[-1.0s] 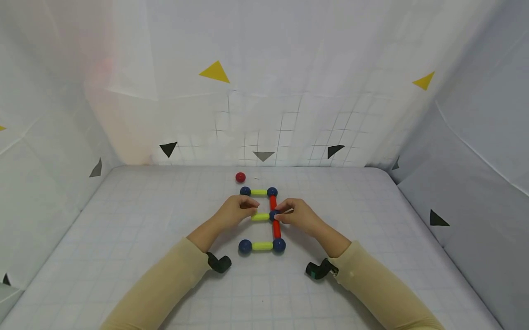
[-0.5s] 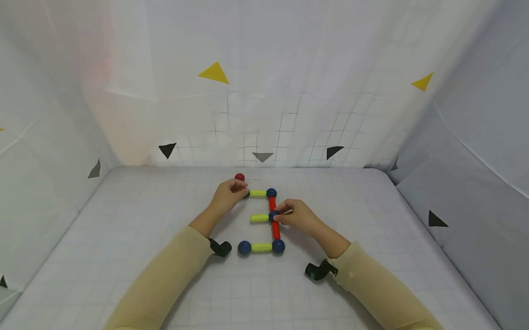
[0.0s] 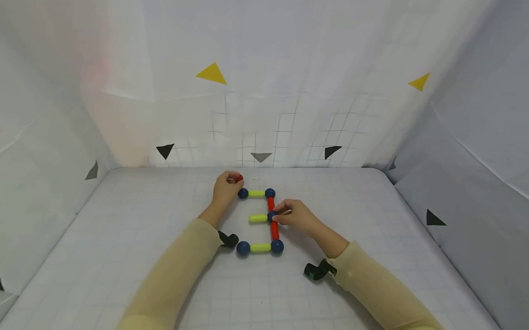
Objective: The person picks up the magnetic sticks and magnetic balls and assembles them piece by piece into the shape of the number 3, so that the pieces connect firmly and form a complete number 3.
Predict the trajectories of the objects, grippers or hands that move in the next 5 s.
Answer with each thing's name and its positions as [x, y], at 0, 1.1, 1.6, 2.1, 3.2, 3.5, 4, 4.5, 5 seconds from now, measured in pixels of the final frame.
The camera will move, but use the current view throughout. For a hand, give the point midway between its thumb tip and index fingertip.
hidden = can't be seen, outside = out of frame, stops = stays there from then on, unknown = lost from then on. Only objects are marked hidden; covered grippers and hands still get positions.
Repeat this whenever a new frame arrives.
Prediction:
red magnetic ball: [237, 179] [238, 180] [238, 180] [235, 187] [241, 216] stops
left hand: [247, 179] [245, 178] [244, 179] [242, 185] [248, 215] stops

